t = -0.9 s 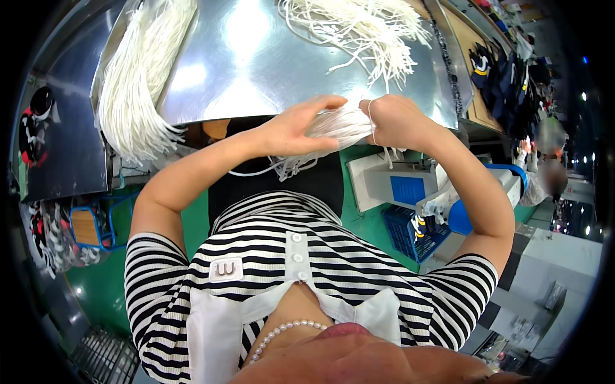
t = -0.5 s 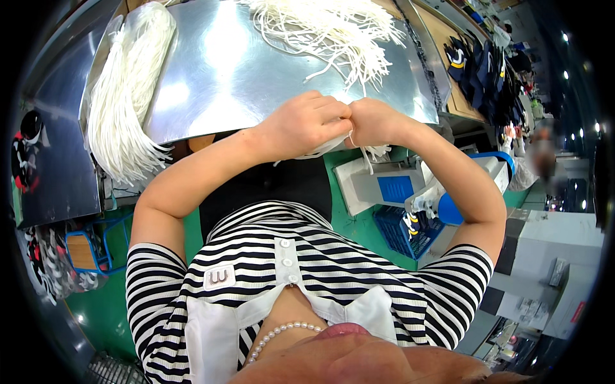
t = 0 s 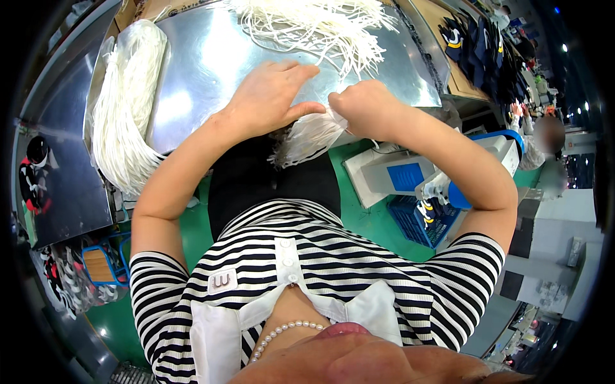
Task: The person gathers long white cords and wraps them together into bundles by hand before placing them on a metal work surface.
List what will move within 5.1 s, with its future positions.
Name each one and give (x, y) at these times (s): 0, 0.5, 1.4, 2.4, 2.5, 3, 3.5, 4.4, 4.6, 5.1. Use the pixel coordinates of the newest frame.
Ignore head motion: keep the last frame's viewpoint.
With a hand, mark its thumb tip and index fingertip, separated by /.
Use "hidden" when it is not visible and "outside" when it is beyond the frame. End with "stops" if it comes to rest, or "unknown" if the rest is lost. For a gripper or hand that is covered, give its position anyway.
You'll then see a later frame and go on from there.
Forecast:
bundle of white cords: (317, 132) (323, 123) (283, 97) (271, 116) (272, 120) (279, 141) (284, 153) (296, 136) (271, 139) (75, 250)
thin rubber band: (338, 120) (346, 135) (287, 144) (293, 142) (304, 139) (294, 126) (267, 151) hidden hidden hidden
left hand: (317, 118)/(317, 77) (328, 135)/(333, 96) (293, 83)/(295, 70) (270, 113)/(273, 89) (276, 117)/(280, 93) (297, 142)/(294, 123) (278, 157)/(300, 132) (293, 170)/(297, 132) (274, 168)/(280, 127) unknown
right hand: (353, 121)/(349, 113) (343, 136)/(332, 102) (286, 161)/(265, 160) (300, 176)/(314, 158) (311, 156)/(323, 118) (295, 147)/(300, 111) (294, 167)/(291, 139) (325, 141)/(324, 117) (294, 130)/(287, 102) (236, 310)/(192, 301)

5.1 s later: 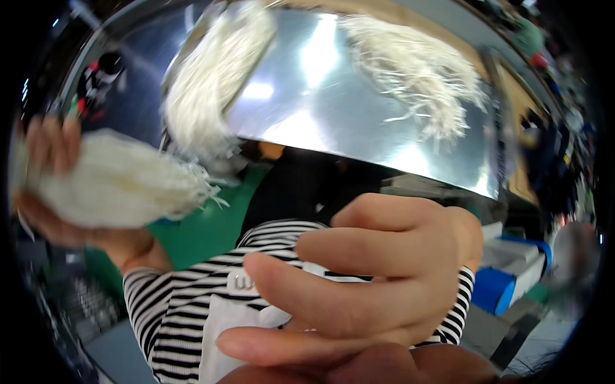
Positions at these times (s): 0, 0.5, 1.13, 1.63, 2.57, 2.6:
bundle of white cords: (111, 180) (200, 96) (227, 72) (229, 62) (217, 135) (217, 135)
bundle of loose white cords: (418, 86) (418, 86) (418, 86) (420, 92) (474, 117) (475, 119)
right hand: (270, 319)/(245, 304) (255, 211)/(271, 200) (324, 32)/(327, 22) (361, 60)/(365, 54) unknown

